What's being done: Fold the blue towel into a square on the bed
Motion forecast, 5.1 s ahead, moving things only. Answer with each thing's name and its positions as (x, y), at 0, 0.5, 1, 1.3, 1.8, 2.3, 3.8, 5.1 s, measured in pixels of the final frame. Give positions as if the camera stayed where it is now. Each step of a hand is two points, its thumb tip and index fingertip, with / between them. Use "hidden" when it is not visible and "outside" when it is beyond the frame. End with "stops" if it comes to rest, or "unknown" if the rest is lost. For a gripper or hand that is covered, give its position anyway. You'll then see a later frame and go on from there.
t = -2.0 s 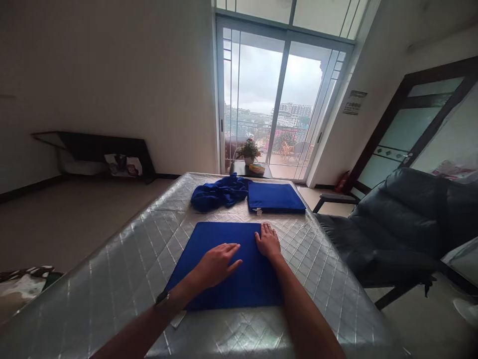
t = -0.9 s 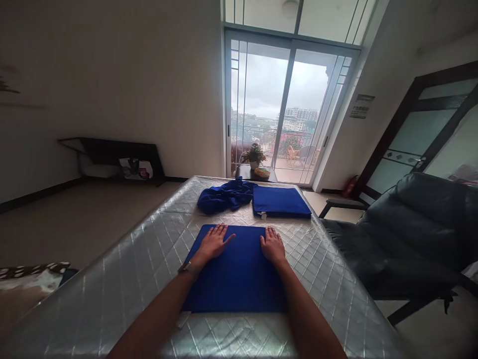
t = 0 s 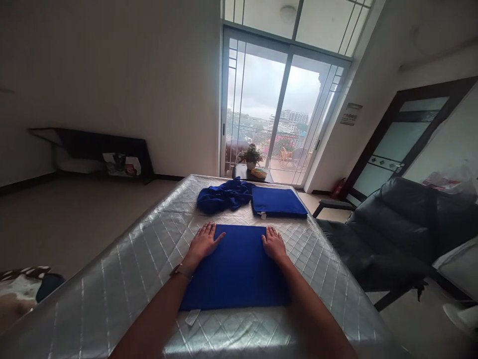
left hand: (223, 234)/(214, 224) (222, 235)/(214, 224) (269, 243)/(266, 233) (269, 238)/(268, 230) (223, 236)/(215, 226) unknown
right hand: (263, 235)/(267, 227) (264, 242)/(268, 233) (264, 244)/(267, 233) (265, 244)/(266, 233) (265, 242)/(268, 233) (264, 243)/(268, 233) (265, 249)/(267, 237) (266, 261)/(268, 248)

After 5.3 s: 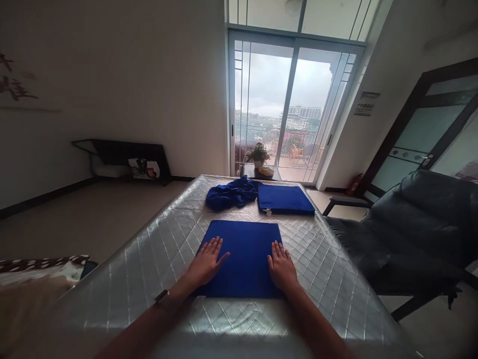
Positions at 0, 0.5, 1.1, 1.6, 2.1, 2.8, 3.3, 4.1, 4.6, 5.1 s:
left hand: (229, 256)/(225, 241) (223, 255)/(215, 241) (270, 280)/(268, 257) (233, 281)/(230, 258) (218, 284)/(211, 260) (276, 297)/(275, 267) (226, 281)/(220, 261) (210, 286)/(201, 263) (210, 287)/(200, 264) (214, 281)/(206, 258)
right hand: (270, 257)/(273, 244) (272, 267)/(275, 253) (272, 272)/(274, 256) (272, 271)/(275, 255) (272, 276)/(276, 260) (273, 288)/(274, 269) (274, 285)/(276, 267) (274, 285)/(277, 267) (273, 281)/(276, 264) (269, 261)/(273, 247)

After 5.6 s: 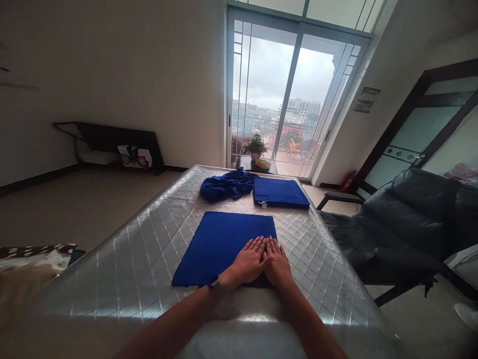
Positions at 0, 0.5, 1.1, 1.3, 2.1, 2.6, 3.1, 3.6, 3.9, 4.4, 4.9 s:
left hand: (272, 260)/(269, 240) (216, 252)/(211, 235) (213, 251)/(207, 235) (212, 250)/(206, 235) (266, 242)/(262, 228) (218, 230)/(210, 220) stops
right hand: (265, 255)/(265, 241) (264, 252)/(268, 239) (262, 234)/(267, 225) stops

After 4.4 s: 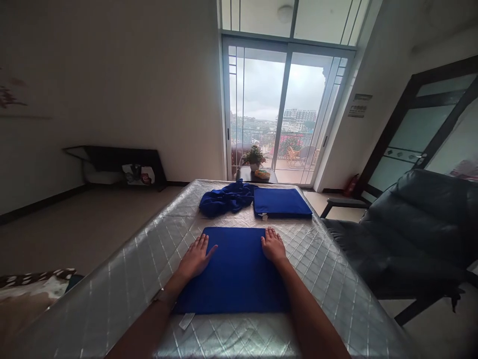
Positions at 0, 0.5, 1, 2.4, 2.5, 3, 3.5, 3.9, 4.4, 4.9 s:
left hand: (215, 248)/(207, 237) (215, 248)/(207, 237) (270, 242)/(271, 233) (223, 235)/(215, 227) (223, 235)/(215, 227) (224, 235)/(216, 227) (223, 236)/(215, 227) (222, 238)/(215, 228) (223, 237)/(216, 227) (244, 238)/(240, 229)

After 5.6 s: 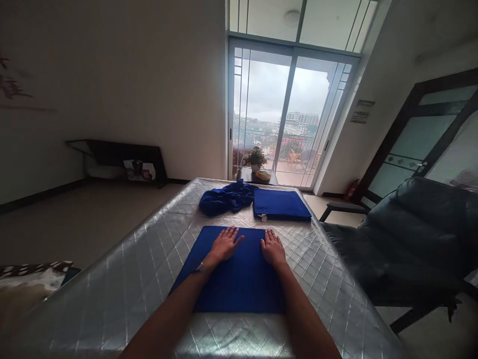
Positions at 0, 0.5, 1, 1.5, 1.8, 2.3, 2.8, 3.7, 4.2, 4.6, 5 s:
left hand: (242, 238)/(238, 229) (220, 235)/(213, 226) (220, 234)/(213, 226) (238, 243)/(236, 232) (269, 253)/(267, 240) (223, 250)/(217, 237) (216, 249)/(211, 237) (262, 267)/(262, 247) (230, 265)/(229, 248) (214, 265)/(209, 248) (215, 265)/(209, 248)
right hand: (262, 240)/(266, 230) (262, 240)/(266, 231) (262, 246)/(267, 236) (263, 247)/(267, 237) (264, 250)/(266, 238) (263, 247)/(267, 237) (264, 249)/(266, 238) (263, 259)/(267, 246) (263, 258)/(267, 245) (263, 258)/(267, 245) (262, 278)/(268, 262)

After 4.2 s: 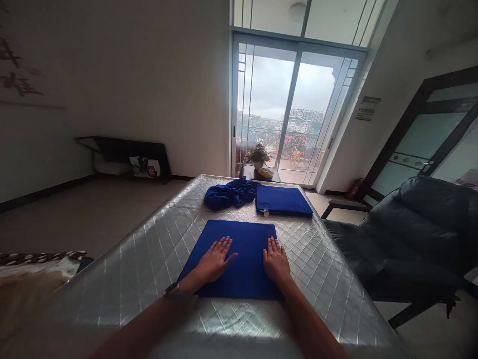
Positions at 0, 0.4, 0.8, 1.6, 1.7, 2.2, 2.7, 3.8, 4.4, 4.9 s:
left hand: (234, 257)/(233, 241) (219, 256)/(214, 240) (219, 256)/(214, 240) (265, 277)/(266, 255) (253, 276)/(254, 254) (211, 274)/(208, 253) (210, 273)/(208, 253) (211, 286)/(207, 262) stops
right hand: (265, 251)/(269, 239) (266, 250)/(269, 239) (264, 269)/(270, 254) (266, 274)/(270, 258) (265, 273)/(270, 257) (265, 272)/(271, 258) (265, 289)/(271, 271) (267, 289)/(271, 271) (266, 287)/(271, 271) (264, 263)/(270, 250)

